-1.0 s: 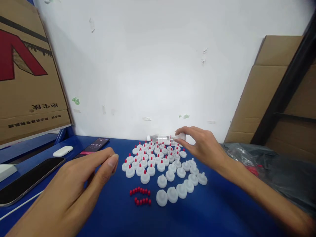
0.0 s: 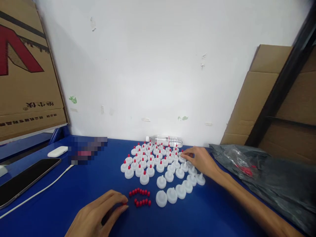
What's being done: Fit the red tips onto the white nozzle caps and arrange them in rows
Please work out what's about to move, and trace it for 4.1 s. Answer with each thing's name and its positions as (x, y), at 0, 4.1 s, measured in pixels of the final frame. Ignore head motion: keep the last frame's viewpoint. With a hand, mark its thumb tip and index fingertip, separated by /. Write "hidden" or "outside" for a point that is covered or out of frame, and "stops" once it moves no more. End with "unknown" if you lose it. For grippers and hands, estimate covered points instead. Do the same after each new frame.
white nozzle cap: (183, 158) (190, 150)
right hand: (182, 154)/(181, 157) (193, 150)/(190, 148)

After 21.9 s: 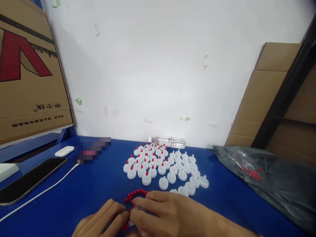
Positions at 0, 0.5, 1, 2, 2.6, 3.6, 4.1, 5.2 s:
white nozzle cap: hidden (132, 209) (142, 206) hidden hidden hidden hidden hidden
right hand: (132, 231)/(138, 232) (136, 226)/(132, 231) (137, 218)/(141, 204) (174, 146)/(170, 147) (168, 154)/(167, 154) (157, 168)/(152, 162) (171, 150)/(171, 148) (168, 163)/(171, 167)

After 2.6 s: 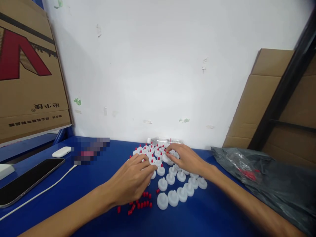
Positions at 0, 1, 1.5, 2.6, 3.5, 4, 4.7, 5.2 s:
left hand: (151, 173)/(158, 172) (150, 164)/(149, 173) (148, 162)/(148, 166) (153, 180)/(159, 181) (148, 168)/(153, 169) (148, 172)/(149, 179) (152, 175)/(155, 175) (148, 173)/(146, 177)
right hand: (167, 155)/(166, 155) (156, 170)/(152, 163) (170, 151)/(170, 149) (167, 164)/(170, 168) (162, 173)/(155, 165) (157, 183)/(150, 176) (167, 167)/(159, 168) (166, 170)/(160, 169)

